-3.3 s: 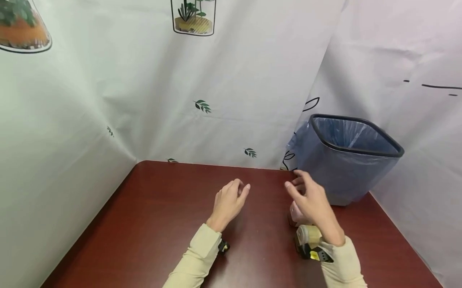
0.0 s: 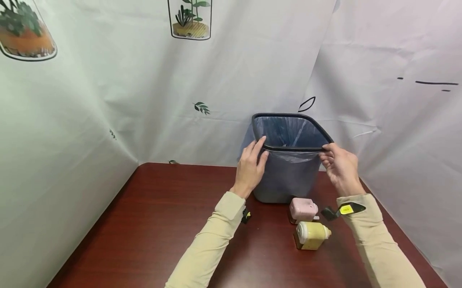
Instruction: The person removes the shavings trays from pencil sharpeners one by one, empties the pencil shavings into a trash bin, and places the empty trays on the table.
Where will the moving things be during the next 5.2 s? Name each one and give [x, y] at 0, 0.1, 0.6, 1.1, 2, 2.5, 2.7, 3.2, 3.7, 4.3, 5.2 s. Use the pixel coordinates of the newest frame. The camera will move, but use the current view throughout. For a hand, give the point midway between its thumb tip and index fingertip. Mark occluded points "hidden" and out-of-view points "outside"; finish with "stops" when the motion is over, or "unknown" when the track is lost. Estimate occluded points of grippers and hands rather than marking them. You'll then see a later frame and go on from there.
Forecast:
gray trash bin with blue liner: [288, 158] [285, 159] [270, 161] [260, 165] [254, 168] stops
left hand: [265, 144] [261, 145] [244, 148] [231, 152] [222, 159] [225, 159] [225, 158] [224, 158] [223, 166] [223, 173] [284, 233]
right hand: [324, 146] [320, 146] [304, 148] [297, 155] [292, 161] [293, 161] [293, 160] [294, 160] [293, 161] [296, 166] [303, 222]

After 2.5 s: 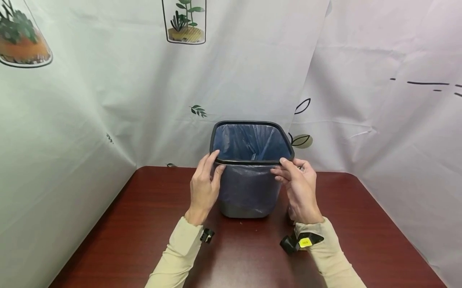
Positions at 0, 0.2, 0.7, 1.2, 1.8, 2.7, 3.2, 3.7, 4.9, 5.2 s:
yellow pencil sharpener: [307, 236] [307, 236] [307, 236] [307, 236] [307, 236] [307, 236] [307, 236] [307, 235] [291, 231] [291, 234]
translucent yellow shavings tray: [294, 241] [294, 241] [294, 241] [294, 241] [294, 241] [294, 241] [294, 241] [294, 240] [278, 235] [276, 236]
left hand: [218, 160] [218, 159] [218, 159] [217, 166] [217, 173] [279, 232] [274, 224] [274, 232] [283, 240] [282, 243]
right hand: [285, 160] [286, 160] [286, 159] [285, 161] [289, 166] [297, 221] [297, 238] [296, 237] [282, 233] [281, 237]

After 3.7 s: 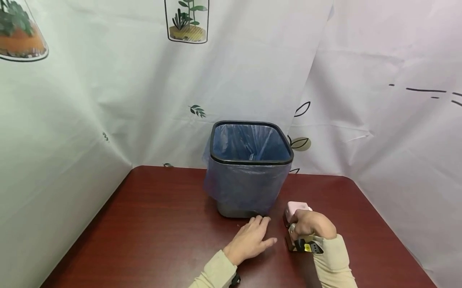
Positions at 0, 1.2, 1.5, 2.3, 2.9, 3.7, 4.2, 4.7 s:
yellow pencil sharpener: [303, 238] [288, 234] [288, 237] [288, 243] [286, 244] [285, 241] [286, 244] [295, 241]
translucent yellow shavings tray: [291, 242] [274, 237] [273, 238] [273, 243] [273, 245] [272, 244] [272, 246] [275, 244]
left hand: [271, 233] [279, 243] [279, 246] [278, 253] [275, 258] [275, 254] [274, 257] [269, 246]
right hand: [293, 239] [279, 235] [278, 239] [280, 246] [279, 249] [275, 245] [276, 249] [285, 246]

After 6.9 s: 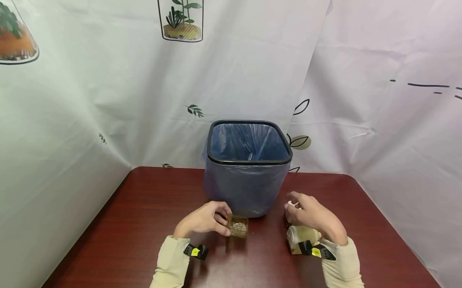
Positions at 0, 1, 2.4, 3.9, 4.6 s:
translucent yellow shavings tray: [238, 226] [237, 221] [241, 219] [236, 209] [238, 203]
left hand: [227, 228] [227, 222] [231, 220] [225, 209] [226, 202]
right hand: [284, 204] [289, 167] [285, 155] stops

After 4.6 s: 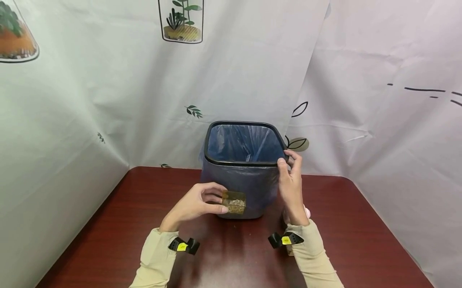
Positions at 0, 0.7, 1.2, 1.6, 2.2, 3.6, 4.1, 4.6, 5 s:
translucent yellow shavings tray: [234, 202] [237, 196] [239, 193] [240, 190] [241, 189] [240, 178] [241, 172] [243, 160] [246, 156]
left hand: [222, 202] [225, 195] [227, 192] [227, 188] [228, 186] [227, 175] [228, 168] [229, 158] [232, 154]

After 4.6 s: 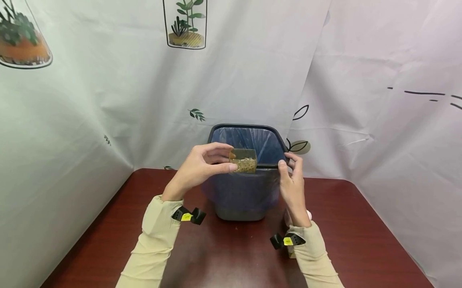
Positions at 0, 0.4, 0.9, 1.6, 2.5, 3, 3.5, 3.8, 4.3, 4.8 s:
translucent yellow shavings tray: [243, 161] [246, 157] [244, 149] [241, 145] [240, 147] [237, 147] [232, 145] [231, 145] [231, 145] [235, 148]
left hand: [230, 159] [233, 155] [233, 147] [230, 144] [234, 147] stops

